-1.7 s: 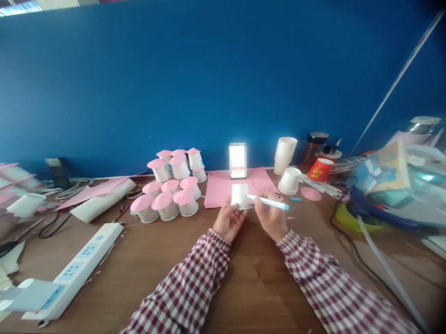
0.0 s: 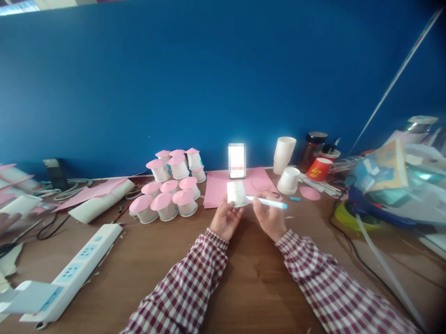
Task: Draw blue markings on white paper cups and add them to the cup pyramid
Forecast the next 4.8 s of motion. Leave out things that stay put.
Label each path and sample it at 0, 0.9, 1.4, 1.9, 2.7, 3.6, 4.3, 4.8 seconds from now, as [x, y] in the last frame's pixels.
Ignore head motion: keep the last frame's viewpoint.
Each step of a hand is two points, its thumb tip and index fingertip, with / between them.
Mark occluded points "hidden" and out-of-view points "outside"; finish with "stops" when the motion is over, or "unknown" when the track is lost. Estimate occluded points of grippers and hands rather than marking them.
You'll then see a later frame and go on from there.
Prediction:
white and blue marker: [267, 202] [268, 202] [261, 210] stops
left hand: [234, 201]/[233, 189] [235, 201]/[232, 190] [240, 204]/[235, 189] stops

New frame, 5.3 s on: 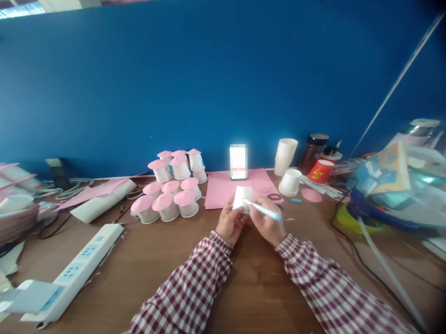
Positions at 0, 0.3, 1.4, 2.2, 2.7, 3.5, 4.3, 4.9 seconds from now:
white and blue marker: [263, 209] [263, 209] [264, 208] [265, 208] [266, 207] [272, 205] [266, 208] [267, 207]

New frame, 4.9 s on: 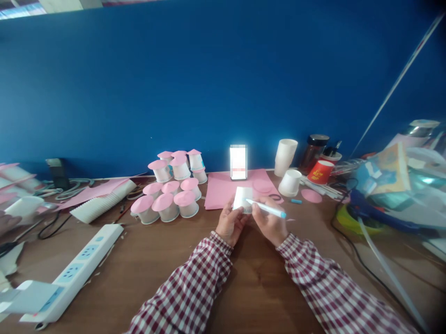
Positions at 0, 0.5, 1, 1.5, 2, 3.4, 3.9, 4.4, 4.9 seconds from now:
white and blue marker: [267, 208] [274, 203] [269, 202] [266, 203] [263, 214] [258, 216] [272, 204] [271, 204] [268, 206]
right hand: [255, 204]/[254, 203] [261, 199]/[260, 196] [261, 198]/[258, 190] [258, 199]/[255, 190] [251, 208]/[250, 203] [247, 210]/[244, 207] [259, 199]/[258, 198] [257, 200]/[257, 201] [254, 203]/[254, 202]

